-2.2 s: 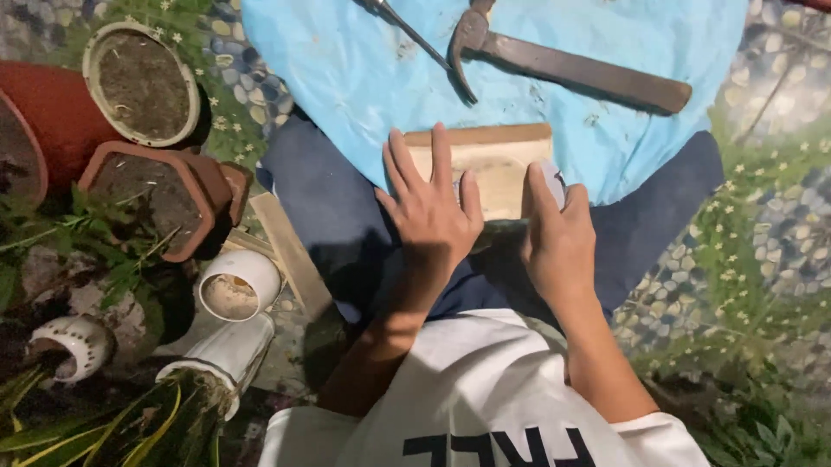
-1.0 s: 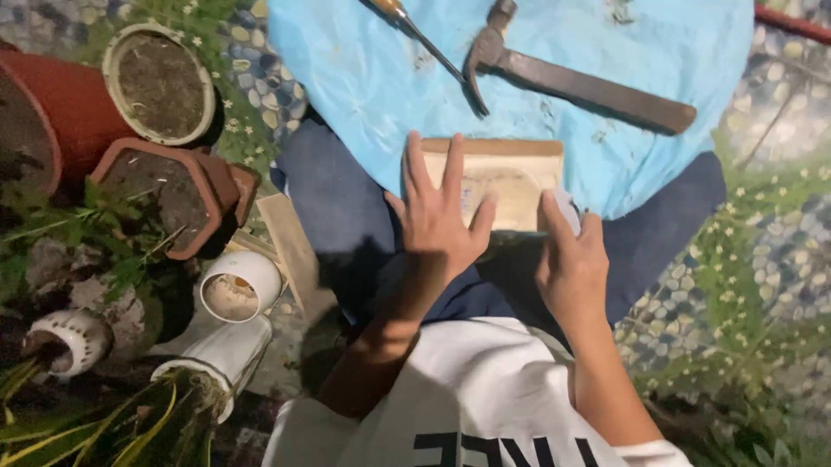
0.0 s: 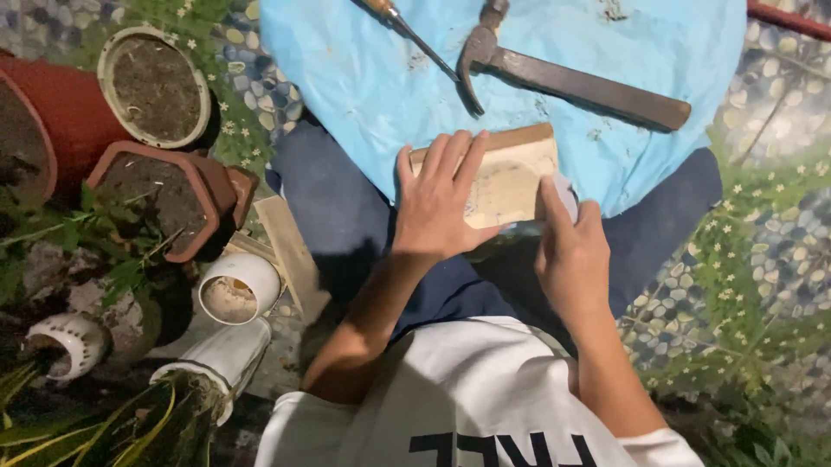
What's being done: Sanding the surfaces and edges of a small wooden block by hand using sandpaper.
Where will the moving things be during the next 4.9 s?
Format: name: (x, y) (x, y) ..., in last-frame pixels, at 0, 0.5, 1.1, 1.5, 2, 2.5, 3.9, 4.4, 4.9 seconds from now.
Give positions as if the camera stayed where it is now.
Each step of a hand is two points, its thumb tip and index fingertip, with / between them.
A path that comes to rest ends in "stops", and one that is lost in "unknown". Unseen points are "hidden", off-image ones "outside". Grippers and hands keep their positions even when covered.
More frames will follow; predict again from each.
small wooden block: (486, 179) (484, 178) (488, 176) (487, 176) (487, 176) (487, 173) (492, 184) (499, 181) (503, 179)
folded piece of sandpaper: (564, 198) (562, 202) (566, 193) (565, 195) (565, 174) (564, 195) (531, 170) (496, 169) (471, 173)
left hand: (501, 217)/(488, 135) (502, 214)/(488, 132) (505, 213)/(491, 131) (503, 214)/(490, 131) (506, 209)/(489, 129) (505, 209)/(488, 126) (506, 224)/(430, 144) stops
right hand: (557, 224)/(541, 179) (554, 223)/(537, 183) (557, 220)/(543, 175) (560, 215)/(541, 175) (560, 196)/(542, 148) (558, 218)/(542, 174) (546, 177)/(534, 158) (506, 162)/(495, 160) (478, 166)/(463, 163)

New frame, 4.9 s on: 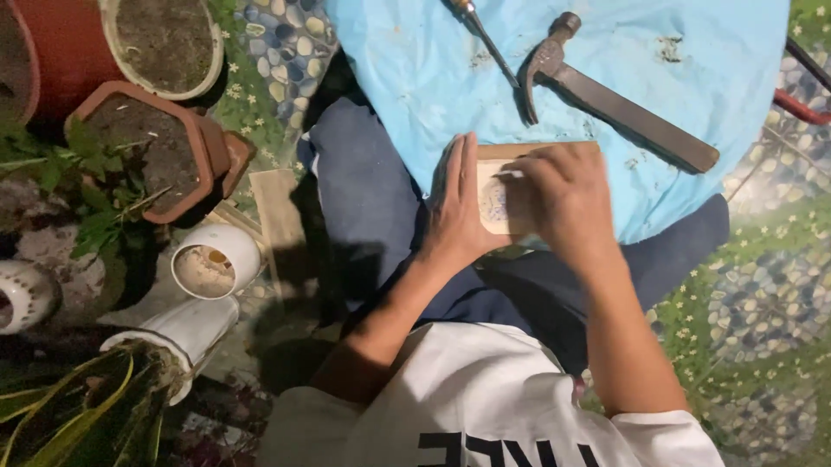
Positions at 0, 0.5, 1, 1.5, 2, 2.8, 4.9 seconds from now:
small wooden block: (535, 188) (539, 190) (536, 190) (535, 188) (533, 187) (540, 174) (530, 132)
folded piece of sandpaper: (514, 176) (534, 169) (551, 174) (584, 188) (587, 201) (590, 199) hidden
left hand: (518, 227)/(476, 136) (521, 232)/(480, 136) (527, 228)/(476, 137) (529, 231)/(475, 137) (527, 230)/(471, 134) (528, 219)/(475, 120) (492, 201)/(443, 114)
right hand: (521, 170)/(509, 165) (547, 170)/(539, 160) (562, 181)/(553, 164) (591, 210)/(587, 178) (591, 211)/(590, 194) (590, 205)/(591, 194) unknown

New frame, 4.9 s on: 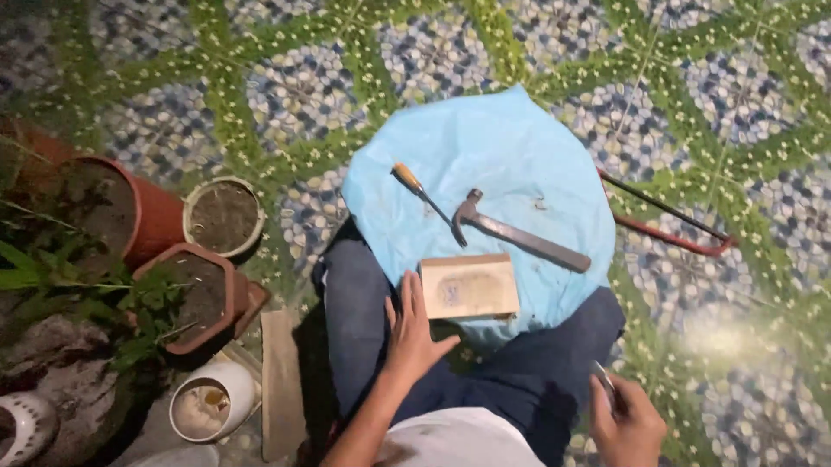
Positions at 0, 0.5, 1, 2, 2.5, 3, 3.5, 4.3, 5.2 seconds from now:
small wooden block: (469, 287) (473, 308) (471, 304) (471, 304) (472, 304) (472, 303) (473, 305) (468, 301) (468, 300)
folded piece of sandpaper: hidden (541, 330) (510, 312) (509, 313) (508, 305) (504, 299) (507, 308) (503, 298) (502, 291)
left hand: (456, 339)/(415, 277) (465, 346)/(445, 276) (468, 337)/(446, 273) stops

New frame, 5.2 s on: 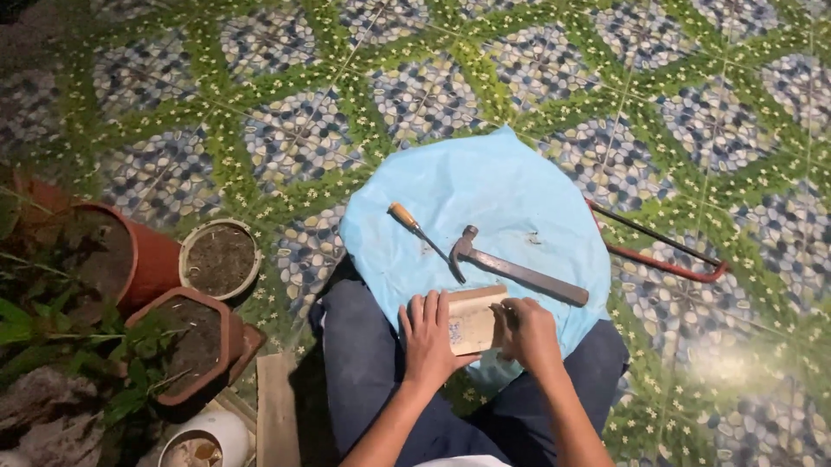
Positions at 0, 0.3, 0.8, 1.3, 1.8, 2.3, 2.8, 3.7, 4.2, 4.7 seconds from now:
folded piece of sandpaper: (503, 310) (519, 333) (519, 329) (507, 317) (510, 328) (511, 325) (511, 343) (513, 345) (513, 354) (520, 350)
right hand: (498, 314)/(505, 307) (520, 335)/(521, 331) (514, 329)/(519, 325) (503, 317)/(509, 316) (504, 325)/(512, 327) (506, 323)/(514, 325) (506, 325)/(513, 325) (511, 329)/(513, 325) (511, 336)/(513, 332) (513, 334)/(526, 330)

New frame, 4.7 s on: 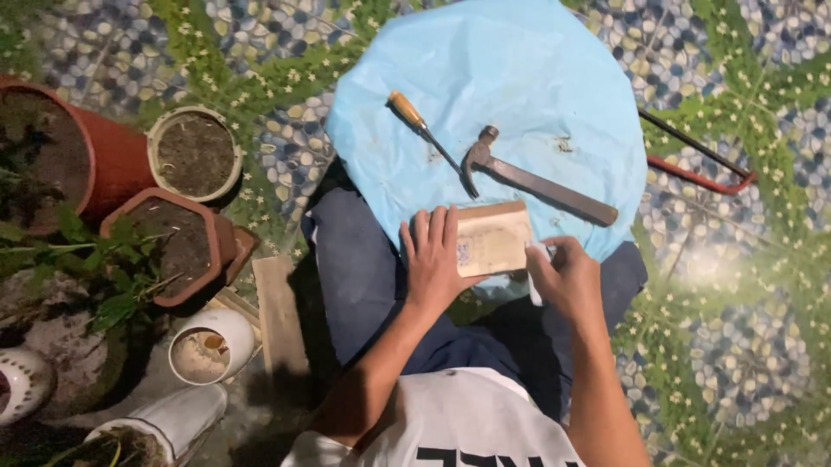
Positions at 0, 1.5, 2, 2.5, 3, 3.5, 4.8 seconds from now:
folded piece of sandpaper: (535, 270) (537, 256) (536, 262) (538, 250) (541, 263) (536, 253) (544, 243)
right hand: (531, 253)/(545, 248) (532, 250)/(533, 242) (533, 266)/(525, 246) (537, 264)/(528, 241) (536, 278)/(529, 246) (531, 259)/(539, 246) (537, 235)/(539, 237)

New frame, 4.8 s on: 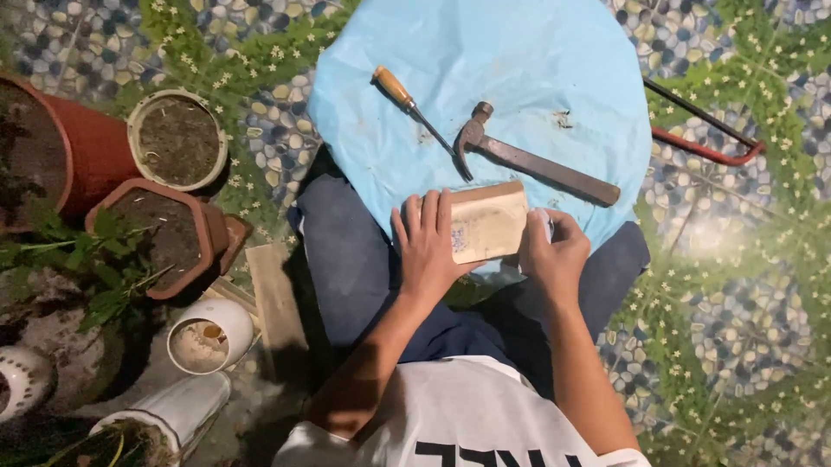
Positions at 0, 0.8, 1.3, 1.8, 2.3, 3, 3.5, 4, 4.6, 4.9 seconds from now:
small wooden block: (482, 223) (484, 224) (480, 225) (481, 218) (481, 221) (480, 209) (486, 205) (491, 210) (489, 169) (490, 184)
folded piece of sandpaper: (541, 226) (533, 244) (539, 230) (535, 235) (538, 230) (533, 236) (536, 235) (550, 225) (559, 192) (565, 187)
left hand: (483, 260)/(448, 191) (480, 258)/(448, 190) (479, 260)/(445, 192) (478, 256)/(447, 187) (480, 254)/(446, 186) (477, 246)/(444, 178) (474, 236)/(462, 175) (483, 243)/(431, 163) (470, 169)/(449, 154) (471, 180)/(451, 180)
right hand: (534, 217)/(536, 219) (529, 228)/(532, 231) (528, 223)/(530, 225) (528, 226)/(532, 228) (528, 219)/(533, 222) (545, 209)/(547, 207) (544, 214)/(548, 209) (543, 216)/(547, 208) (548, 192)/(558, 179) (566, 191)/(575, 179)

